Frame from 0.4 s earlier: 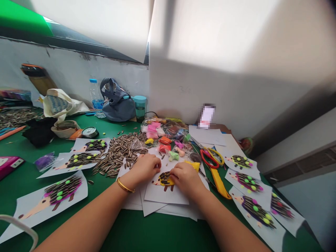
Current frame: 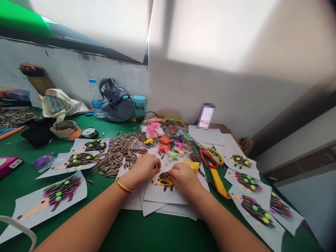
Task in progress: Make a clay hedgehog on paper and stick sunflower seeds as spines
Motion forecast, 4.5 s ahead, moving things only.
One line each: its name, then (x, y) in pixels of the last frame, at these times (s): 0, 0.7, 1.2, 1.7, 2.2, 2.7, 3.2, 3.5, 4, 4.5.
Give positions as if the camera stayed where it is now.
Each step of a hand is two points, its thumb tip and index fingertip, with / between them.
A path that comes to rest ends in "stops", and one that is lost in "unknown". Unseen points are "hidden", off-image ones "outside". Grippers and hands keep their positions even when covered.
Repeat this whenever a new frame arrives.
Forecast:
striped sunflower seed: hidden (151, 152) (157, 154) (170, 165) (170, 165) (169, 166) (167, 165) (166, 165) (167, 164) (168, 162)
left hand: (157, 169)/(159, 170) (149, 154)/(151, 154) (155, 157)/(157, 156) (170, 165)/(169, 167) (170, 165)/(165, 173) (165, 167)/(165, 172) (164, 167)/(164, 171) (163, 165)/(164, 170) (166, 165)/(165, 171) (169, 162)/(163, 170)
right hand: (170, 175)/(170, 177) (174, 170)/(170, 170) (173, 168)/(169, 168) (170, 168)/(171, 168) (173, 167)/(168, 164) (172, 168)/(167, 165) (169, 167)/(167, 168) (169, 167)/(167, 168) stops

